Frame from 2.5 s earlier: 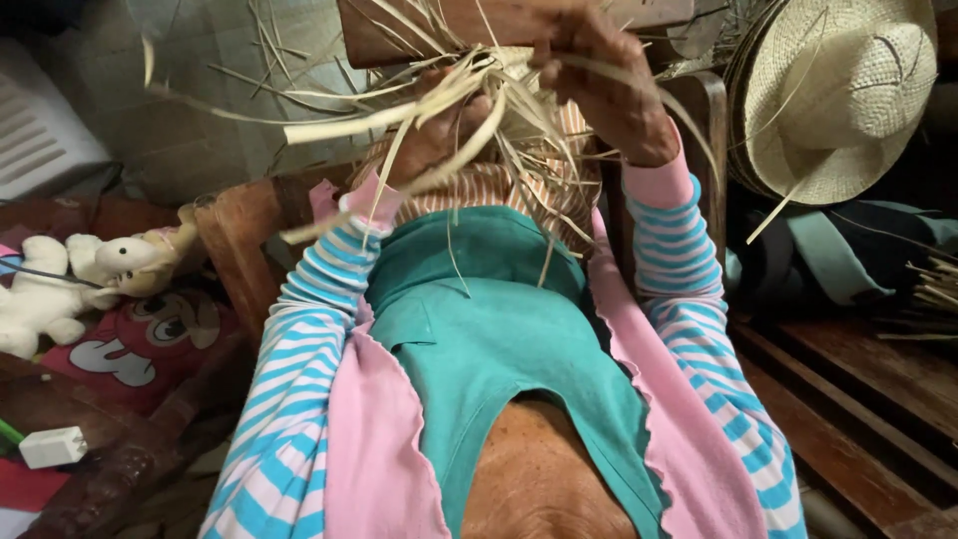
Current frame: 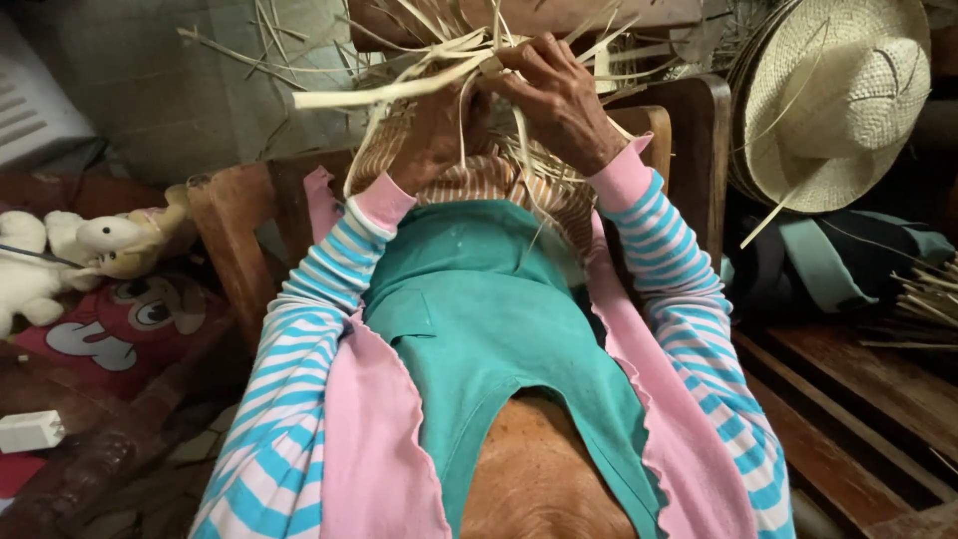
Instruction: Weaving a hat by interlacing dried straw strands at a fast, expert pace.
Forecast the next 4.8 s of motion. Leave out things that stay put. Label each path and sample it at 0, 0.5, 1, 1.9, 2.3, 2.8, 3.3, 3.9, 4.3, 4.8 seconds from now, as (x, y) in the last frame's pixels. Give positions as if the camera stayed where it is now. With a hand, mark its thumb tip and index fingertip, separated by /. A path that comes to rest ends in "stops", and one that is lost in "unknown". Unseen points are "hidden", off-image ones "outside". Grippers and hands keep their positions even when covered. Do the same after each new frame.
partly woven straw hat: (494, 63) (492, 65) (501, 63) (493, 65) (485, 65) (490, 67) (518, 74) (523, 72) (515, 71) (497, 70)
left hand: (485, 96)/(488, 75) (497, 98)/(493, 86) (488, 95)/(498, 90) (468, 99)/(488, 82) (472, 96)/(485, 81) (468, 99)/(486, 85) (491, 94)/(488, 87) (498, 91)/(485, 79) (486, 105)/(494, 86) (493, 102)/(498, 99)
right hand: (509, 73)/(482, 77) (514, 61)/(511, 69) (517, 69)/(531, 79) (519, 74)/(520, 66) (492, 87)/(498, 81) (494, 83)/(495, 75) (511, 135)/(509, 129) (545, 86)/(538, 80) (528, 86)/(520, 91) (524, 57)/(516, 68)

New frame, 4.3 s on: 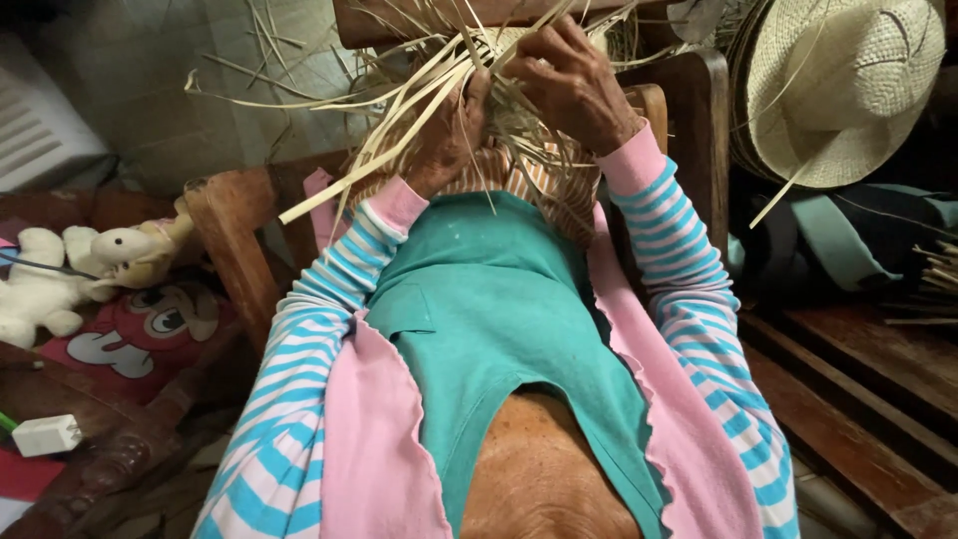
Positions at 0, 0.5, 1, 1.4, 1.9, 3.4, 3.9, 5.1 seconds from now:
left hand: (477, 94)/(483, 74) (484, 91)/(489, 88) (466, 112)/(480, 98) (465, 107)/(483, 92) (466, 111)/(504, 88) (507, 91)/(438, 99) (490, 108)/(497, 90) (463, 87)/(472, 84)
right hand: (514, 71)/(505, 76) (508, 40)/(500, 53) (518, 76)/(519, 48) (502, 85)/(505, 86) (510, 124)/(506, 127) (519, 119)/(507, 132) (501, 87)/(499, 76) (515, 90)/(511, 71)

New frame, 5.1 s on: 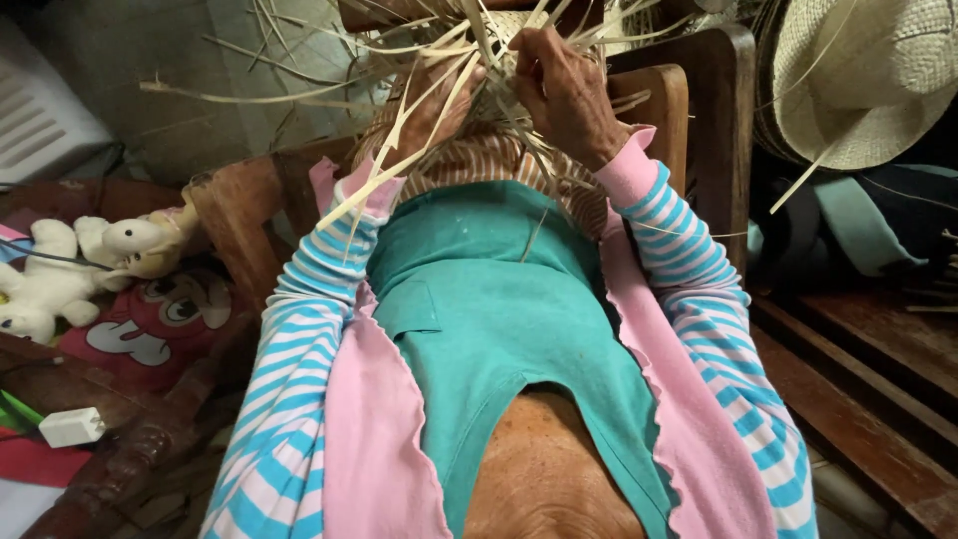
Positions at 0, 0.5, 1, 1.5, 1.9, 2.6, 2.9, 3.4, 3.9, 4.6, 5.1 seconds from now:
left hand: (467, 66)/(478, 63) (482, 73)/(483, 60) (499, 77)/(502, 102) (490, 78)/(500, 95) (474, 80)/(482, 90) (479, 76)/(486, 79) (473, 75)/(480, 80) (495, 85)/(487, 79) (450, 80)/(481, 69) (431, 72)/(445, 71) (469, 91)/(469, 95)
right hand: (522, 71)/(517, 51) (498, 78)/(488, 75) (517, 66)/(521, 77) (498, 67)/(471, 73) (528, 56)/(518, 63) (528, 46)/(542, 57) (527, 51)/(545, 59) (561, 8)/(574, 25) (514, 49)/(515, 64) (490, 53)/(485, 45) (509, 114)/(497, 110)

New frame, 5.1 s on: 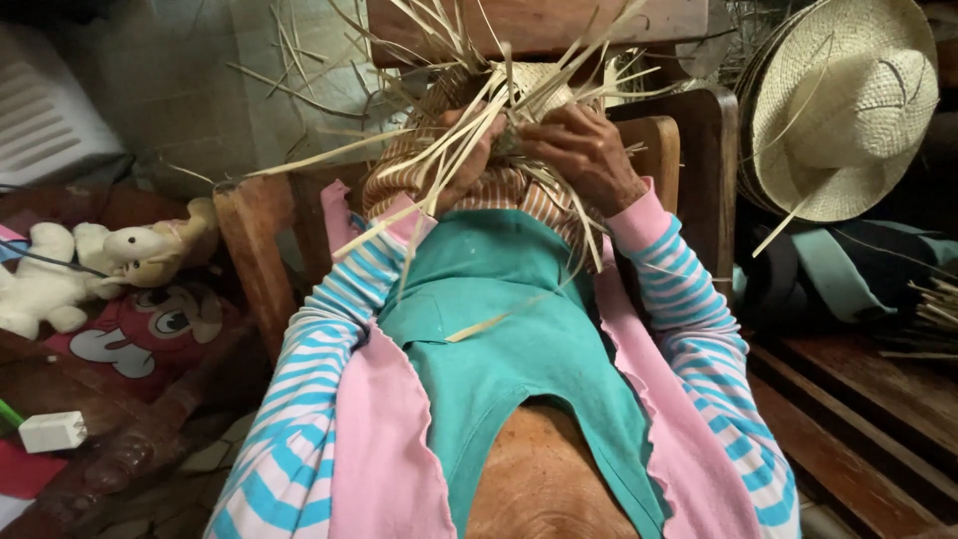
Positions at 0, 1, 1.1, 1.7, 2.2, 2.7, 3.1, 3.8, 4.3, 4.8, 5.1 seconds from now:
partly woven straw hat: (527, 90) (522, 85) (517, 85) (511, 90) (515, 96) (523, 99) (550, 104) (565, 94) (549, 83) (564, 91) (559, 96)
left hand: (486, 127)/(486, 131) (484, 121)/(505, 110) (501, 124)/(501, 106) (475, 119)/(496, 115) (475, 122)/(489, 110) (508, 118)/(484, 97) (520, 120)/(493, 113) (539, 123)/(523, 128) (523, 128)/(534, 117) (535, 103)/(515, 133) (519, 122)/(515, 126)
right hand: (524, 148)/(515, 144) (527, 114)/(524, 116) (530, 120)/(521, 119) (522, 80)/(522, 90) (535, 107)/(523, 83) (522, 142)/(531, 149) (537, 163)/(532, 158) (551, 139)/(543, 137) (544, 107)/(548, 97) (517, 146)/(507, 151) (485, 198)/(466, 190)

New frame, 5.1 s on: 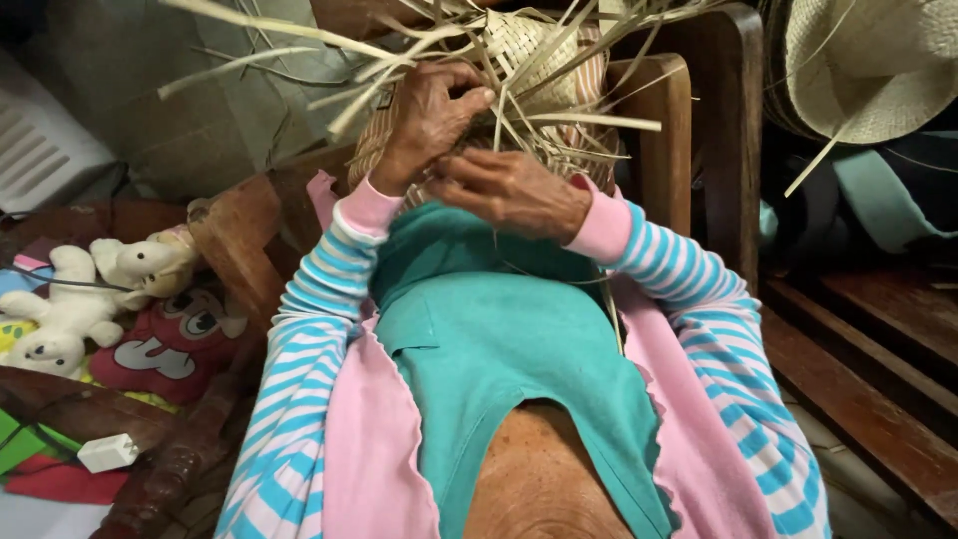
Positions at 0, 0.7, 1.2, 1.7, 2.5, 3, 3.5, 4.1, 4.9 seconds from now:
partly woven straw hat: (530, 54) (522, 54) (506, 47) (505, 45) (509, 54) (514, 52) (523, 61) (505, 64) (505, 65)
left hand: (490, 88)/(487, 92) (486, 87)/(467, 110) (478, 84)/(460, 107) (481, 98)/(495, 84) (494, 98)/(488, 106) (502, 102)/(502, 93) (490, 97)/(495, 109) (492, 90)/(489, 80) (498, 102)/(493, 114)
right hand: (458, 190)/(433, 188) (515, 186)/(513, 187) (496, 92)/(483, 89) (480, 91)/(484, 94) (495, 82)/(498, 90) (520, 69)/(536, 80) outside/(626, 20) (511, 42)/(505, 67) (468, 56)/(484, 76)

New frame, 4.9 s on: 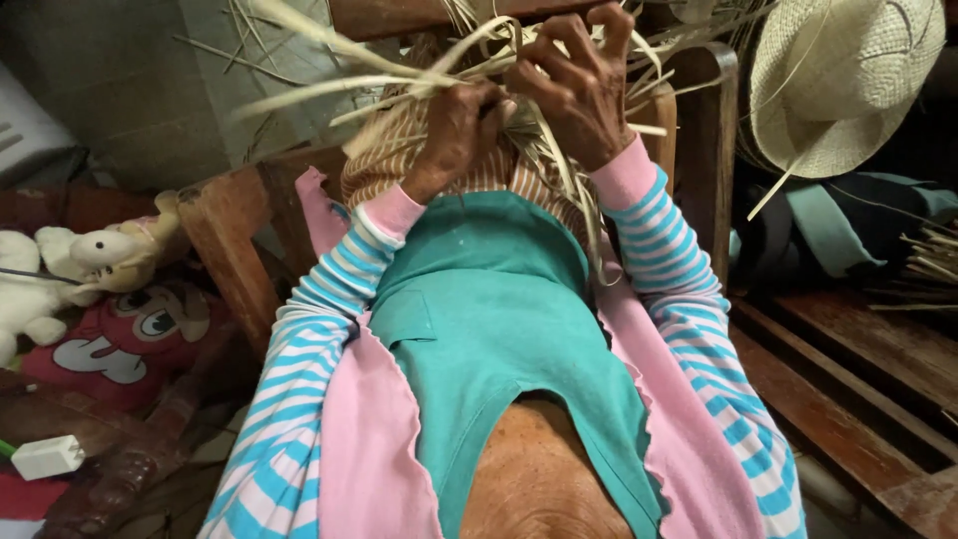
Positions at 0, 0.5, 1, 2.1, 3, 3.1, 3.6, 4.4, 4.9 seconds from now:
partly woven straw hat: (527, 66) (542, 70) (544, 72) (529, 65) (526, 62) (523, 61) (517, 65) (555, 61) (580, 63)
left hand: (512, 103)/(505, 115) (509, 97)/(514, 92) (512, 91)/(508, 100) (515, 95)/(507, 108) (511, 96)/(503, 105) (514, 94)/(502, 107) (513, 106)/(492, 124) (528, 104)/(526, 102) (549, 106)/(548, 101)
right hand: (499, 51)/(513, 70) (514, 148)/(517, 152) (528, 163)/(521, 165) (534, 104)/(537, 100) (519, 97)/(520, 102) (520, 93)/(517, 105) (510, 50)/(515, 76) (590, 63)/(577, 85) (549, 135)/(549, 131)

